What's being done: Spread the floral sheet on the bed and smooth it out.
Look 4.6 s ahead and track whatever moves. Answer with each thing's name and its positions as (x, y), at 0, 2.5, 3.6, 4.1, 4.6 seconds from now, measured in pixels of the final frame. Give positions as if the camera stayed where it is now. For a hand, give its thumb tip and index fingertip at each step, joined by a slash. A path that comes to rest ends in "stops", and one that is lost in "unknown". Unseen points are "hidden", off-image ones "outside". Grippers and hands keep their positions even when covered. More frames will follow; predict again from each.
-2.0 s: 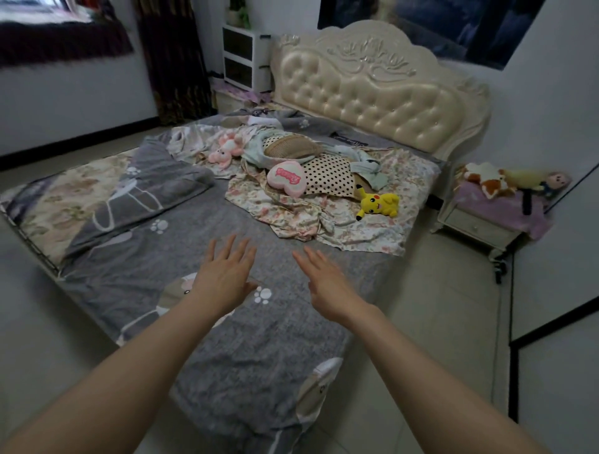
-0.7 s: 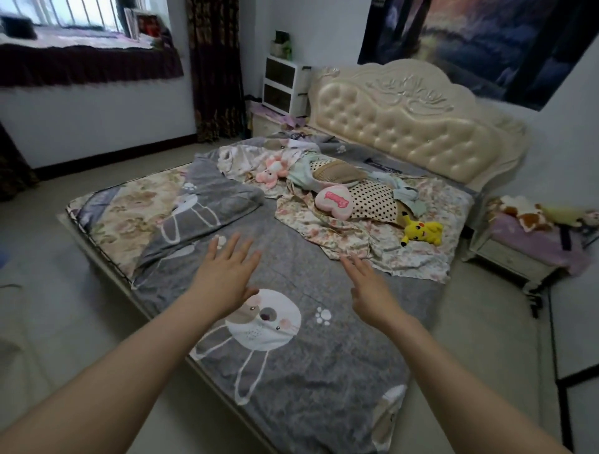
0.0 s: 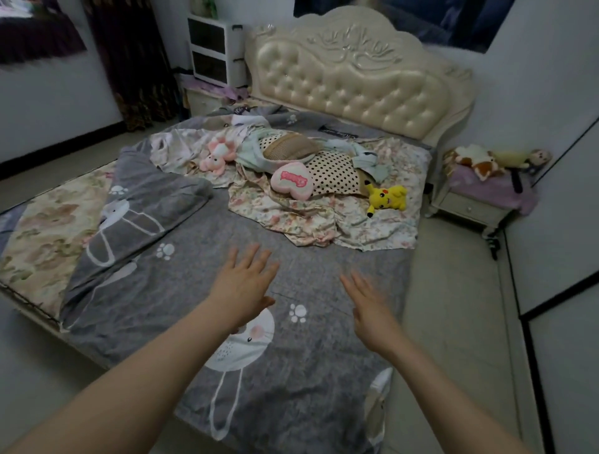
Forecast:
floral sheet: (314, 217) (305, 219) (297, 213) (309, 232) (330, 262)
left hand: (277, 293)/(279, 252) (280, 239)/(281, 241) (265, 214)/(269, 207) (304, 327)/(301, 321) (335, 327)/(340, 320)
right hand: (362, 308)/(344, 268) (301, 243)/(297, 233) (337, 213)/(335, 210) (301, 316)/(296, 312) (348, 332)/(345, 317)

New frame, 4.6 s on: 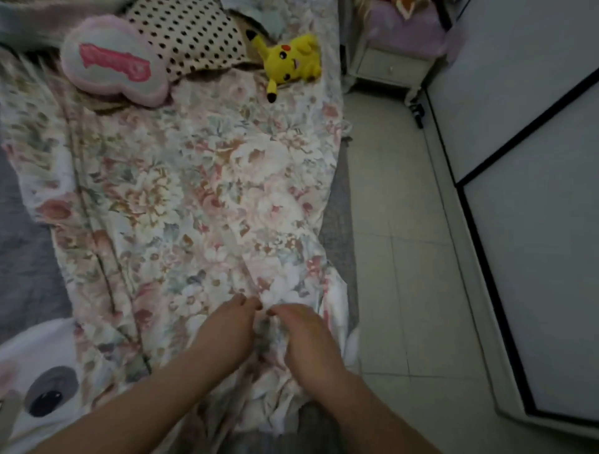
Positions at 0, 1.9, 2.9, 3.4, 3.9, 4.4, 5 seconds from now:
floral sheet: (206, 206) (307, 250) (218, 231) (234, 259) (279, 400) outside (275, 393)
left hand: (255, 325)/(263, 303) outside/(377, 447) (269, 381)/(261, 328) outside/(283, 410) outside outside outside
right hand: (281, 330)/(270, 300) (381, 421)/(363, 405) (377, 340)/(375, 316) (293, 427)/(288, 401) outside outside outside

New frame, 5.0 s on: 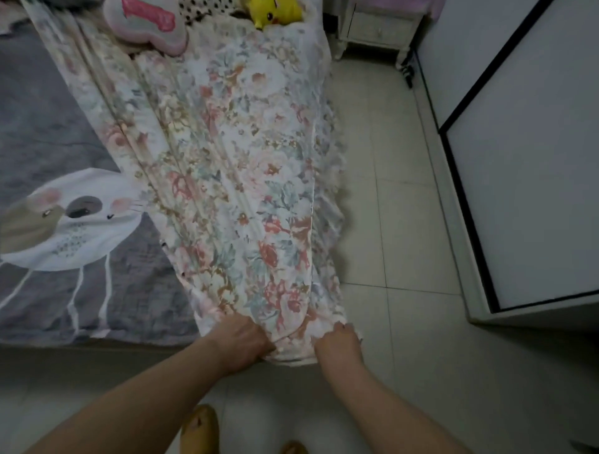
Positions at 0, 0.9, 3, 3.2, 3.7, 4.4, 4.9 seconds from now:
floral sheet: (229, 168) (228, 170) (196, 173) (193, 178) (98, 95) stops
left hand: (261, 347)/(265, 343) (194, 338)/(217, 317) (22, 292)/(22, 289) (10, 304)/(25, 297) outside outside outside
right hand: (319, 365)/(316, 353) (289, 372)/(286, 347) outside (57, 291)/(35, 288) outside outside outside

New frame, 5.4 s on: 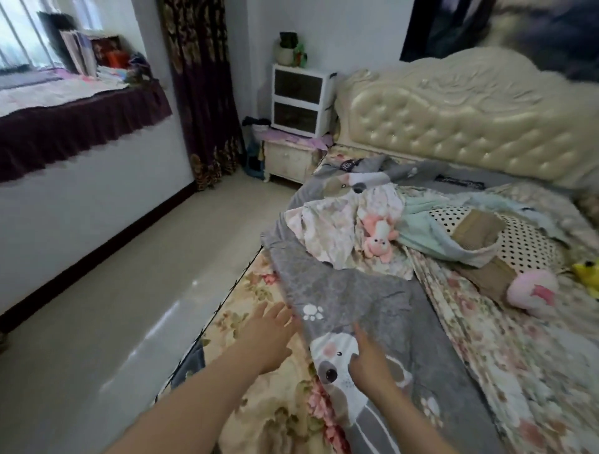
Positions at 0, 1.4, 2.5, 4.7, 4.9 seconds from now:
grey rabbit-print sheet: (370, 309) (370, 309) (381, 314) (300, 309) (304, 317)
left hand: (292, 348)/(300, 312) (254, 296)/(285, 285) (359, 315)/(374, 306) (137, 406)/(150, 408) (132, 421)/(149, 416)
right hand: (358, 363)/(353, 322) (265, 316)/(300, 291) (373, 323)/(383, 308) (174, 425)/(171, 419) (167, 445)/(173, 441)

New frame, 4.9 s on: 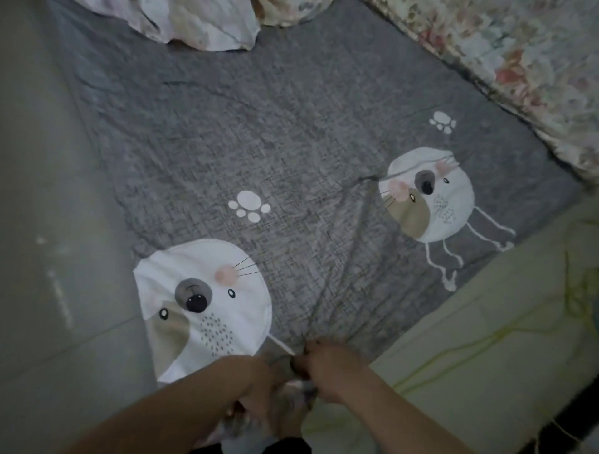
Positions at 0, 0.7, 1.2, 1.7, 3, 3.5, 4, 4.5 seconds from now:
grey rabbit-print sheet: (271, 140) (319, 96) stops
left hand: (271, 421)/(263, 389) (357, 360)/(365, 329) (587, 270)/(590, 221) outside outside outside outside outside
right hand: (314, 376)/(307, 364) (405, 331)/(388, 295) outside outside outside outside outside outside

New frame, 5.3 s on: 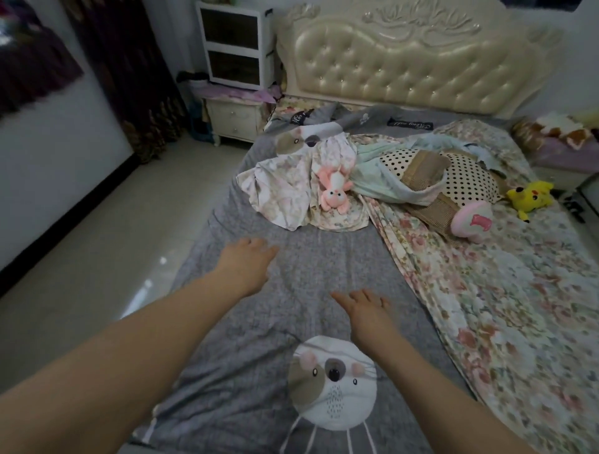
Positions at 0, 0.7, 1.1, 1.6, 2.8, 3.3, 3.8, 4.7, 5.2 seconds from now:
left hand: (270, 271)/(279, 237) (95, 228)/(111, 197) (60, 227)/(76, 196) (79, 204)/(104, 183) (88, 191)/(111, 174) (72, 175)/(94, 163) (148, 126)/(166, 116) (235, 66)/(250, 59) (273, 68)/(285, 62)
right hand: (363, 322)/(333, 287) (184, 273)/(163, 244) (151, 257)/(131, 232) (86, 235)/(100, 206) (48, 218)/(83, 198) (38, 207)/(69, 191) (134, 133)/(155, 124) (244, 72)/(250, 64) (291, 74)/(293, 65)

